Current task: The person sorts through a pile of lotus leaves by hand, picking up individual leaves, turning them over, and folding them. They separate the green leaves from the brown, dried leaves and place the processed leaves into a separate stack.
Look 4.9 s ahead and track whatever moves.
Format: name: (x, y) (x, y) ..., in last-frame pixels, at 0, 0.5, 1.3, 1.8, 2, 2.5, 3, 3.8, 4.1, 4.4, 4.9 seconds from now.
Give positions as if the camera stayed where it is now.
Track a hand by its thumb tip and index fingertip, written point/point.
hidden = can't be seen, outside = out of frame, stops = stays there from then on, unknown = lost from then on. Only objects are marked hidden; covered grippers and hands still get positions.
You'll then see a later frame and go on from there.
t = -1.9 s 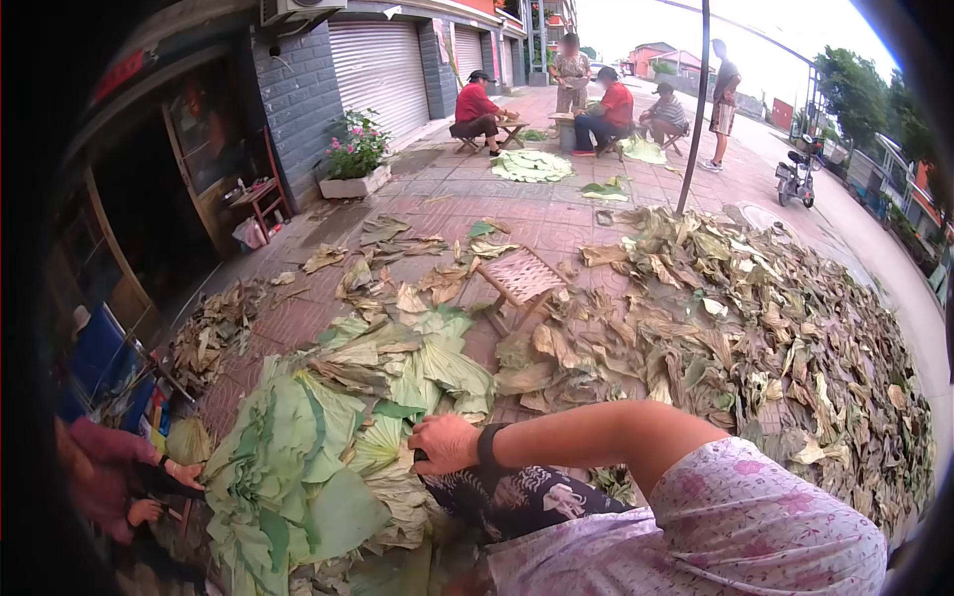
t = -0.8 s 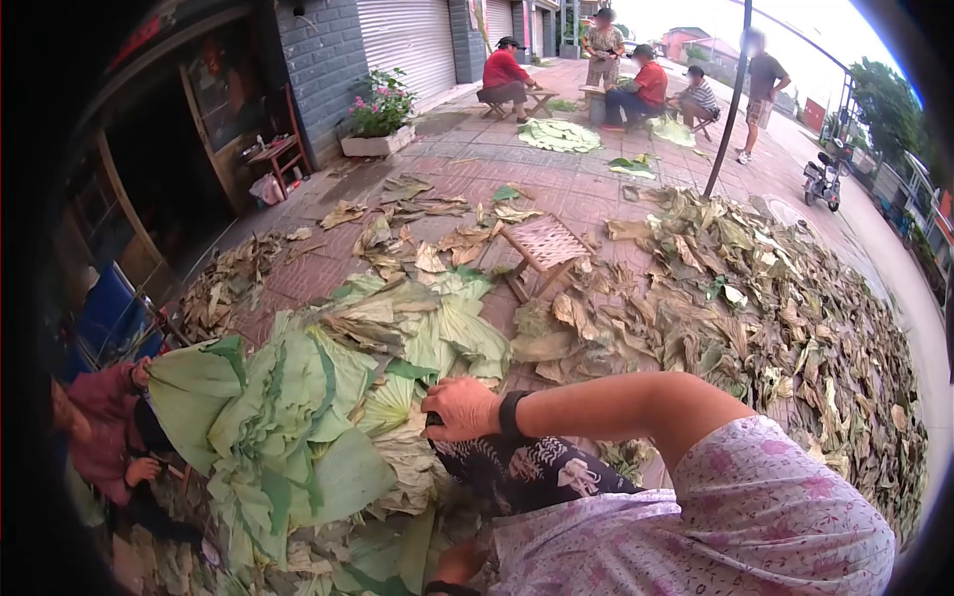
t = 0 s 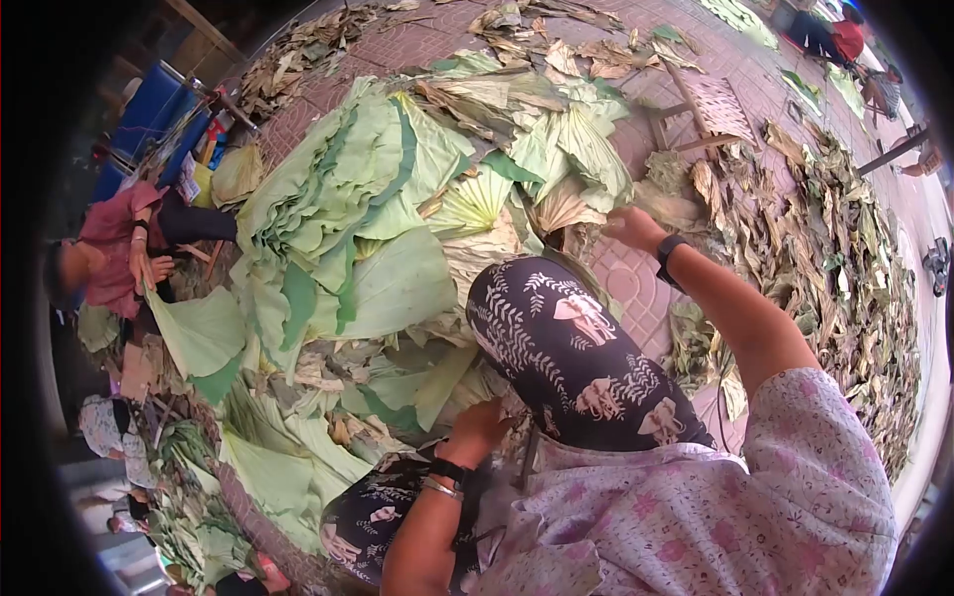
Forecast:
folded green lotus leaf: (593, 155) (590, 150) (590, 166) (553, 148) (521, 192) (496, 230) (477, 252) (437, 395) (445, 390) (449, 364) (415, 410)
left hand: (513, 420)/(500, 408) (499, 419)/(488, 400) (455, 337)/(458, 329) (414, 316)/(433, 284) (382, 315)/(420, 280) (362, 309)/(397, 290) (340, 329)/(335, 300) (360, 402)/(342, 353) (384, 423)/(378, 389) (430, 437)/(425, 417) (377, 483)/(374, 457)
right hand: (603, 236)/(607, 217) (587, 208)/(583, 196) (608, 98)/(597, 102) (630, 1)/outside (526, 28)/(470, 51) (425, 94)/(394, 106) (557, 108)/(542, 110) (508, 374)/(476, 324) (491, 354)/(481, 332) (484, 308)/(468, 283) (425, 372)/(414, 336)

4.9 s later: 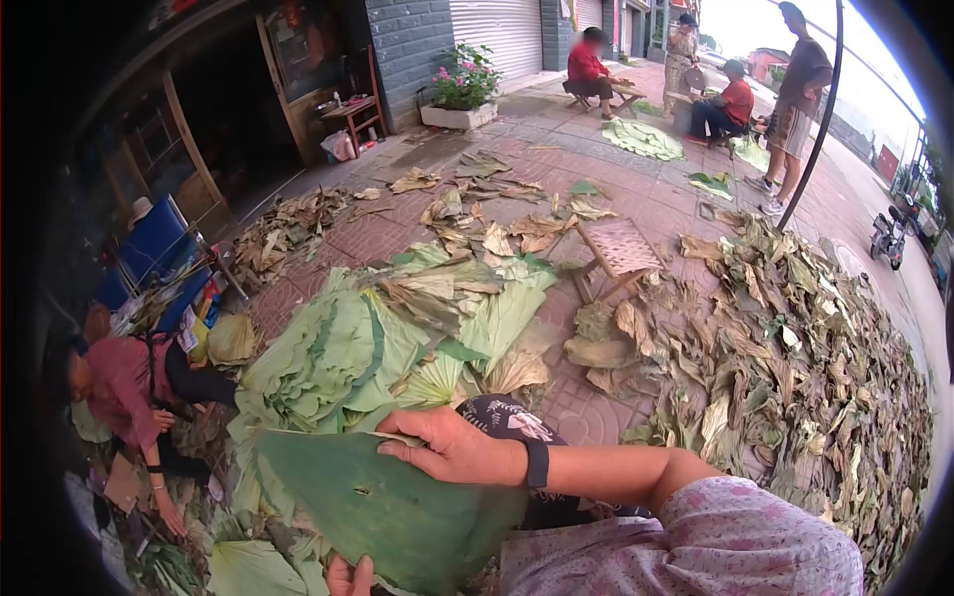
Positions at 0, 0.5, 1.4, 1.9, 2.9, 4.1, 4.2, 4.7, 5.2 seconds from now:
folded green lotus leaf: (391, 504) (391, 488) (326, 555) outside outside outside stops
left hand: (366, 563)/(364, 551) (390, 586)/(383, 568) (330, 583)/(356, 559) unknown
right hand: (389, 455)/(383, 440) (395, 423)/(394, 411) (399, 560)/(374, 552) (412, 555)/(377, 543) (437, 562)/(419, 555) (511, 382)/(510, 381) (526, 404)/(527, 404) (515, 396)/(513, 400) (492, 387)/(495, 390)

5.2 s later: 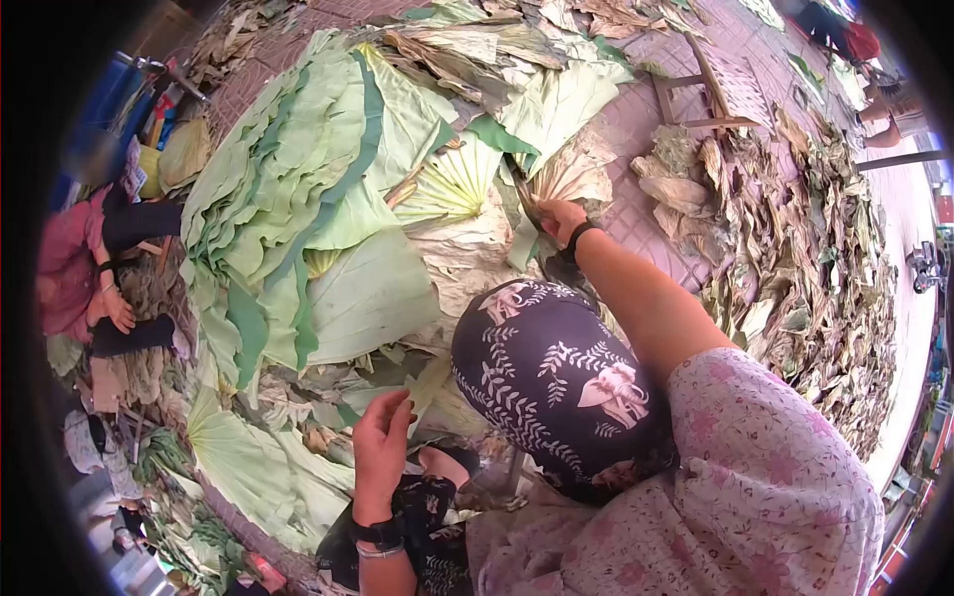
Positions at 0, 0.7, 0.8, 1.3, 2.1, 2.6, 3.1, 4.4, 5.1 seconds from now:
bunch of brown-green dried lotus leaves: (569, 179) (573, 178) (577, 176) (587, 179) (189, 468) (205, 469) (213, 495) (184, 480) (246, 438)
left hand: (406, 407)/(407, 394) (410, 406)/(406, 392) (410, 408)/(405, 395) (391, 417)/(388, 397) (249, 471)/(244, 427) (235, 498)/(231, 450) (250, 486)/(243, 444) (262, 501)/(244, 460) (277, 474)/(259, 446)
right hand: (539, 199)/(541, 204) (573, 204)/(572, 203) (592, 196)/(588, 198) (621, 157)/(617, 151) (330, 529)/(246, 452) (245, 318)/(175, 306) unknown

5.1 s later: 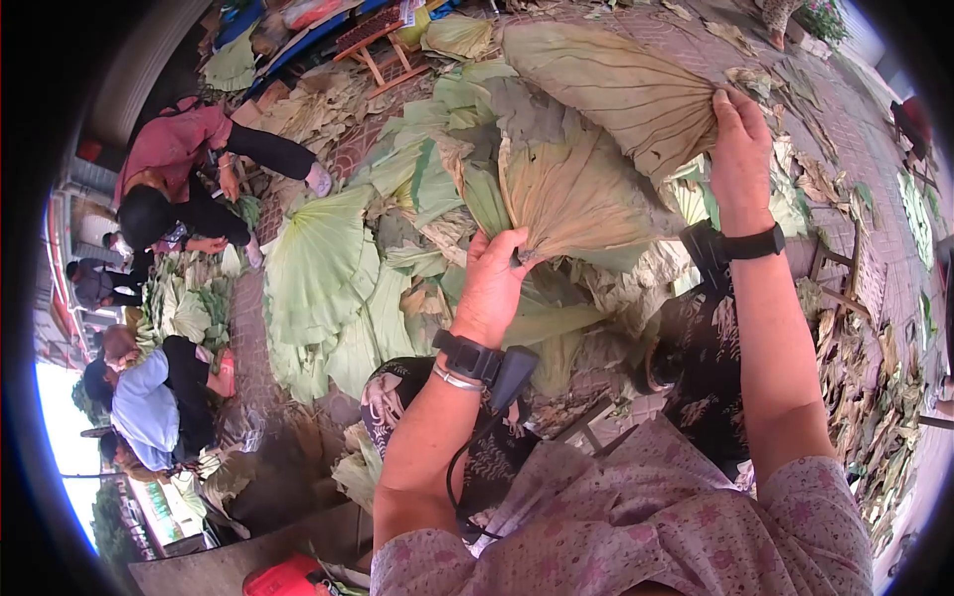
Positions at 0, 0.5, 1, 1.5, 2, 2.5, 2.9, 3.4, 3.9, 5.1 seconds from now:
bunch of brown-green dried lotus leaves: (569, 182) (570, 144) (557, 160) (590, 206) (564, 143) (589, 231) (614, 297) (622, 302) (595, 277) (584, 251)
left hand: (521, 232)/(517, 210) (515, 231)/(513, 211) (513, 221)/(526, 204) (547, 260)/(551, 237) (502, 220)/(564, 212) (533, 265)/(511, 238) (555, 323)/(553, 302) (534, 332)/(529, 321) (507, 293)/(481, 266) (471, 280)/(465, 292)
right hand: (722, 94)/(718, 86) (567, 221)/(554, 184) (600, 174)/(592, 158) (641, 156)/(632, 127) (568, 249)/(555, 198) (664, 179)/(646, 137) (648, 223)/(624, 185) (664, 240)/(636, 191) (631, 205)/(617, 171) (660, 156)/(656, 144)

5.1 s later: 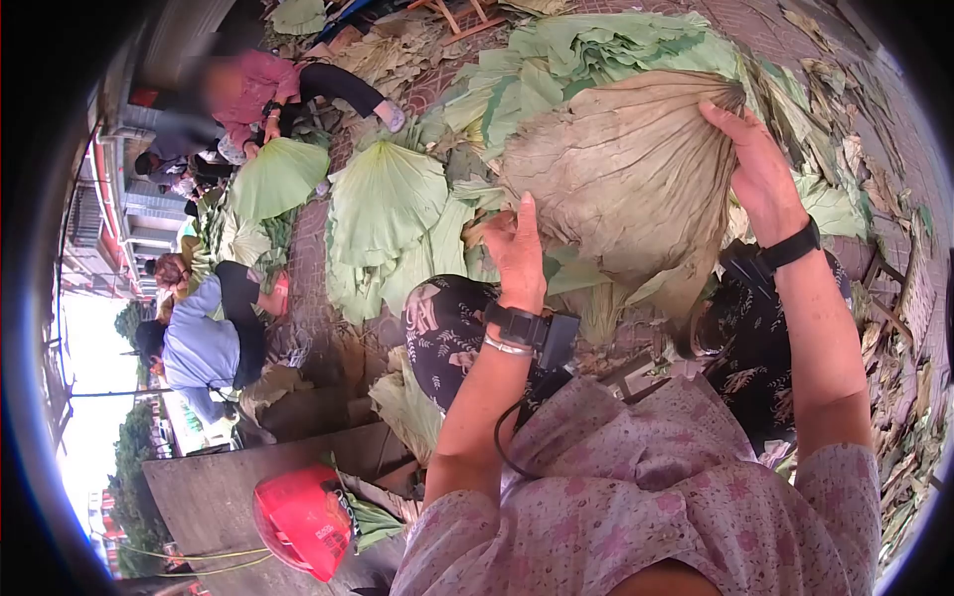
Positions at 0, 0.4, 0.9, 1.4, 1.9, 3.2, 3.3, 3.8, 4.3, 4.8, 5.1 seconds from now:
bunch of brown-green dried lotus leaves: (634, 182) (620, 178) (618, 183) (636, 178) (631, 175) (633, 192) (628, 190) (635, 194) (609, 232) (627, 211) (605, 206)
left hand: (526, 198)/(520, 211) (519, 198)/(519, 207) (489, 199)/(491, 206) (554, 219)/(557, 220) (566, 223)/(574, 221) (581, 206)/(600, 194) (574, 216)/(587, 198) (543, 225)/(560, 220) (515, 249)/(525, 244) (526, 261)/(550, 245) (484, 274)/(496, 255)
right hand: (706, 101)/(707, 94) (703, 103)/(703, 98) (703, 105)/(714, 103) (718, 98)/(721, 93) (726, 96)/(719, 92) (602, 256)/(585, 193) (601, 258)/(585, 196) (610, 241)/(588, 213) (632, 166)/(620, 160) (566, 309)/(544, 262) (559, 330)/(540, 274)

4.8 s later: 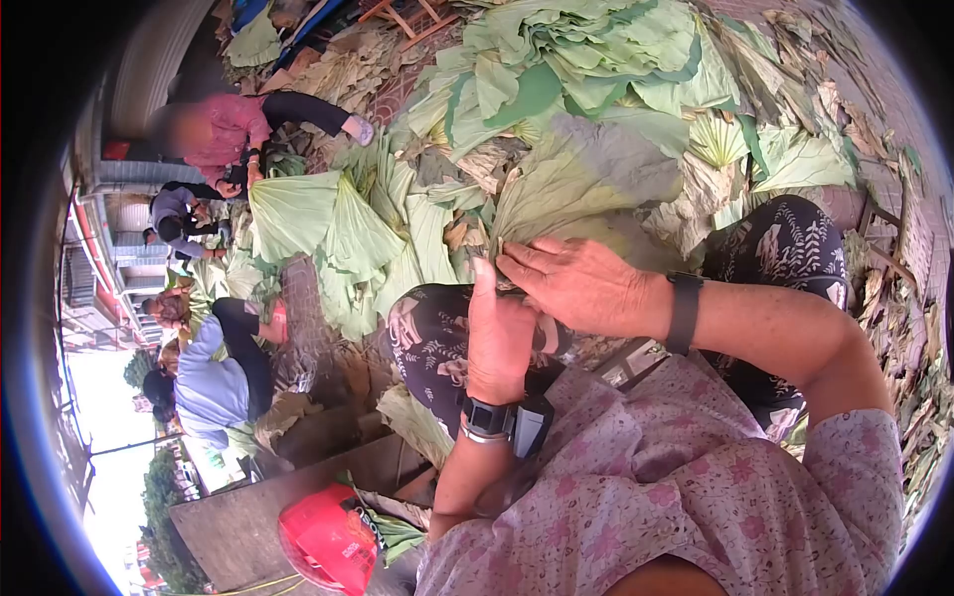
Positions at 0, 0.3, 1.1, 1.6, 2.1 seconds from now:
bunch of brown-green dried lotus leaves: (589, 194) (565, 192) (544, 269) (553, 243) (497, 229)
left hand: (489, 263)/(514, 241) (451, 281)/(462, 260) (513, 280)/(523, 238) (511, 245)/(515, 239) (428, 228)/(425, 201)
right hand: (540, 305)/(510, 261) (535, 327)/(508, 273) (573, 265)/(553, 237) (578, 243)/(572, 217) (567, 175)/(537, 136)

